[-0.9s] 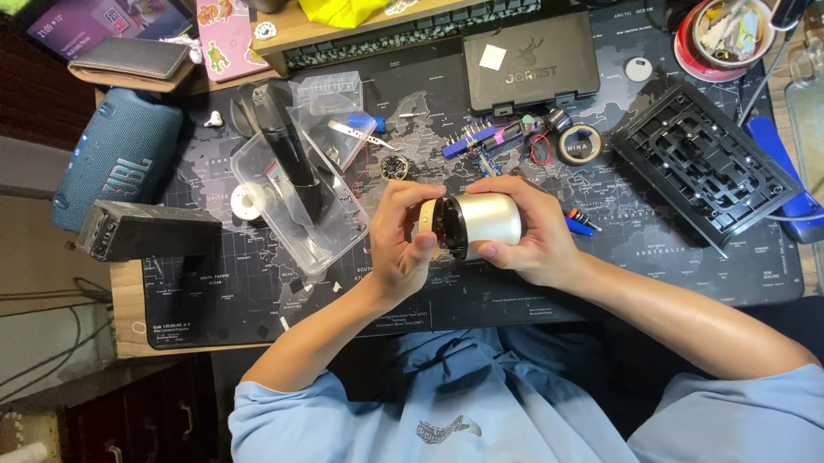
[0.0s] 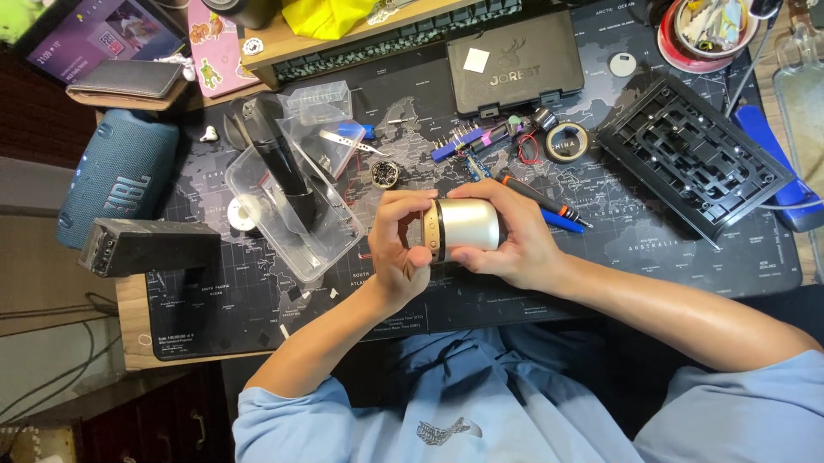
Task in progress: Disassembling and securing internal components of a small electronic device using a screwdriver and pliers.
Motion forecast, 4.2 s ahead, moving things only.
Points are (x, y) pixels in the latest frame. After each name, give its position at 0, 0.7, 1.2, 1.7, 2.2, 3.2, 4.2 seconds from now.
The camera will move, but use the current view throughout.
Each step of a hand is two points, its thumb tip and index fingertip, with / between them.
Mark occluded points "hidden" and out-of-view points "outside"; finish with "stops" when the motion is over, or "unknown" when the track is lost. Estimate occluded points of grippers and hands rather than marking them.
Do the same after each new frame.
small silver and gold cylindrical speaker: (462, 228) (474, 211) (473, 214) (470, 216) (473, 217) (465, 224) (473, 234)
left hand: (423, 266)/(430, 201) (453, 242)/(446, 180) (460, 253)/(447, 187) (459, 251)/(448, 189) (456, 251)/(451, 194) (449, 250)/(442, 184) (457, 261)/(451, 201)
right hand: (450, 254)/(454, 196) (473, 216)/(465, 180) (468, 222)/(462, 183) (465, 223)/(459, 188) (466, 229)/(465, 181) (454, 256)/(460, 197) (464, 262)/(471, 204)

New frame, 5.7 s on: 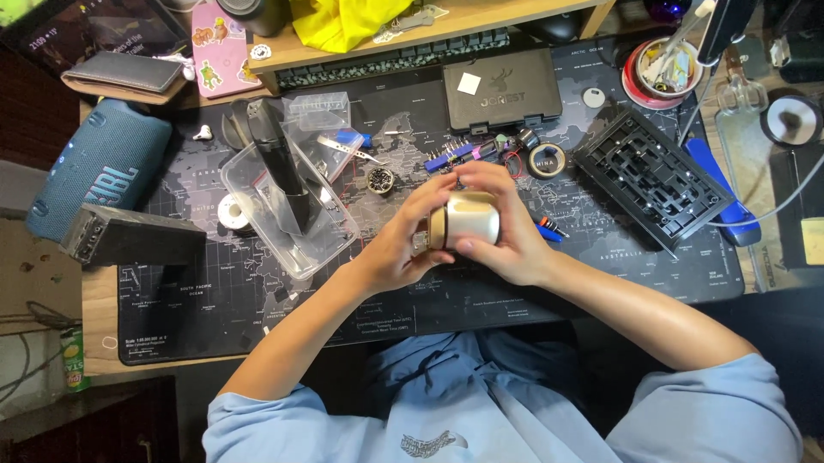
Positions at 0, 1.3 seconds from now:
small silver and gold cylindrical speaker: (465, 221) (463, 238)
left hand: (457, 256)/(451, 188) (461, 268)/(448, 209)
right hand: (456, 245)/(462, 185) (457, 268)/(457, 213)

